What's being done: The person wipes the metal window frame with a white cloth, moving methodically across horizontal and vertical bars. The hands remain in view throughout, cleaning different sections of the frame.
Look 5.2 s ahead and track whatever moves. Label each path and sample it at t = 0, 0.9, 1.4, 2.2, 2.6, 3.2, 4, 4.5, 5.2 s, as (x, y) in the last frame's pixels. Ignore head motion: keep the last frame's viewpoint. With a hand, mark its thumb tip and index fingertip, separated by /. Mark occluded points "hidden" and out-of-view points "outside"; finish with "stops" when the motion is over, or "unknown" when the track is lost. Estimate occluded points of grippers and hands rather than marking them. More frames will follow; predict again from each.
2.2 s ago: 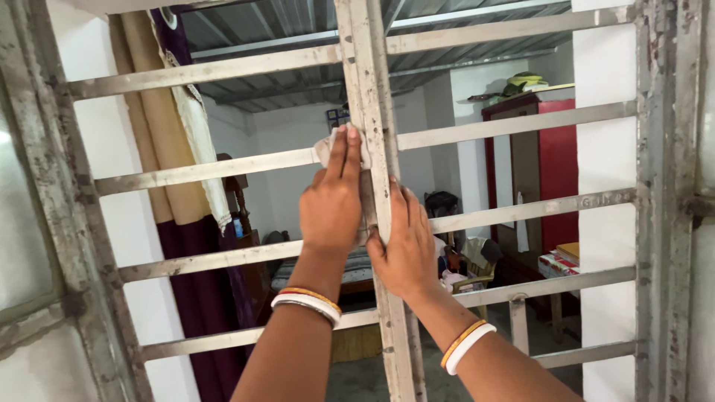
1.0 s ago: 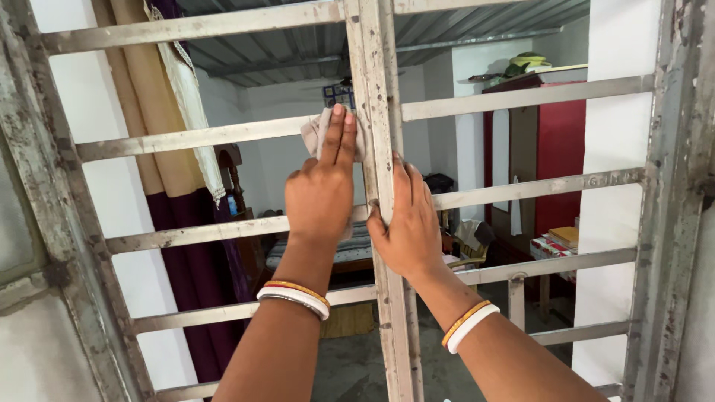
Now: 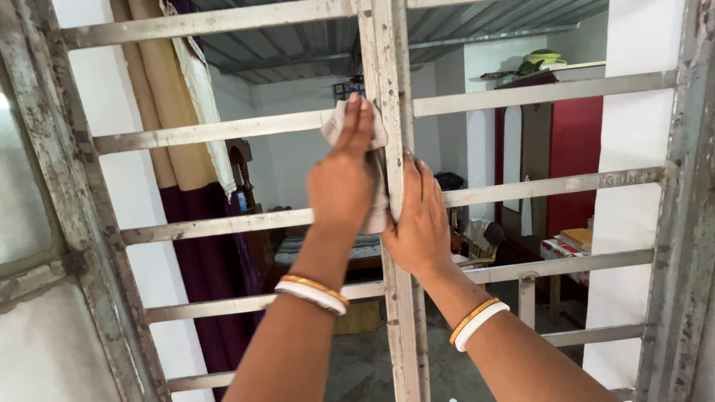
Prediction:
white cloth: (356, 134) (365, 161) (365, 136) (370, 180) (338, 167) (292, 131) (324, 134) (299, 131) (306, 175)
left hand: (358, 145)/(362, 96) (364, 189)/(376, 140) (362, 158)/(370, 109) (375, 201)/(377, 160) (331, 185)/(344, 144) (306, 147)/(303, 102) (327, 155)/(328, 104) (304, 155)/(300, 105) (290, 160)/(285, 130)
right hand: (383, 208)/(409, 152) (394, 200)/(406, 153) (396, 205)/(406, 154) (398, 206)/(407, 158) (398, 208)/(407, 158) (399, 209)/(406, 161) (398, 207)/(406, 160) (398, 205)/(406, 162) (368, 193)/(382, 146)

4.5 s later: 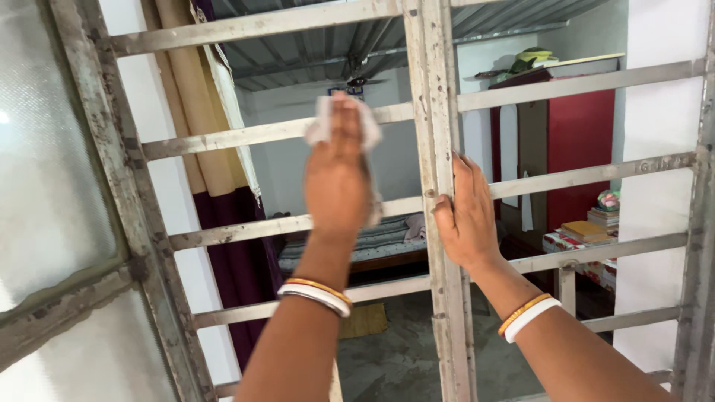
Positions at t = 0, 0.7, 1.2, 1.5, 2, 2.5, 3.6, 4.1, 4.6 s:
white cloth: (346, 130) (357, 171) (367, 161) (384, 134) (388, 136) (376, 129) (347, 134) (347, 135) (304, 149)
left hand: (349, 154)/(349, 105) (343, 157)/(336, 129) (337, 140)/(365, 138) (339, 185)/(313, 149) (356, 179)/(350, 123) (296, 219)/(269, 169) (314, 224)/(269, 184) stops
right hand: (444, 199)/(452, 156) (428, 185)/(441, 140) (370, 157)/(365, 124) (396, 138)/(375, 128) (398, 151)/(384, 144) (390, 140)/(367, 131) (361, 145)/(341, 138) (362, 141)/(341, 135) (327, 156)/(306, 151)

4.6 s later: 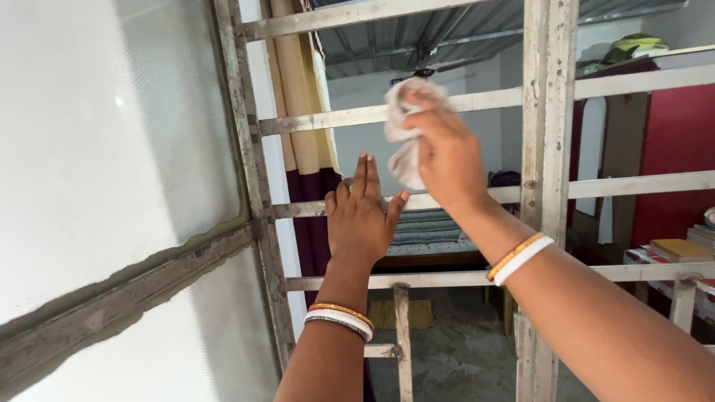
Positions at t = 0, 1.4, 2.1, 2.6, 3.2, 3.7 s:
white cloth: (410, 125) (396, 116) (357, 123) (363, 122) (358, 123) (349, 133)
left hand: (405, 193)/(367, 158) (409, 205)/(381, 161) (408, 208)/(386, 171) (404, 209)/(386, 172) (406, 207)/(388, 172) (421, 211)/(397, 174)
right hand: (428, 132)/(413, 126) (400, 147)/(388, 138) (358, 143)/(344, 141) (361, 144)/(351, 147) (353, 146)/(345, 146) (337, 147)/(330, 144)

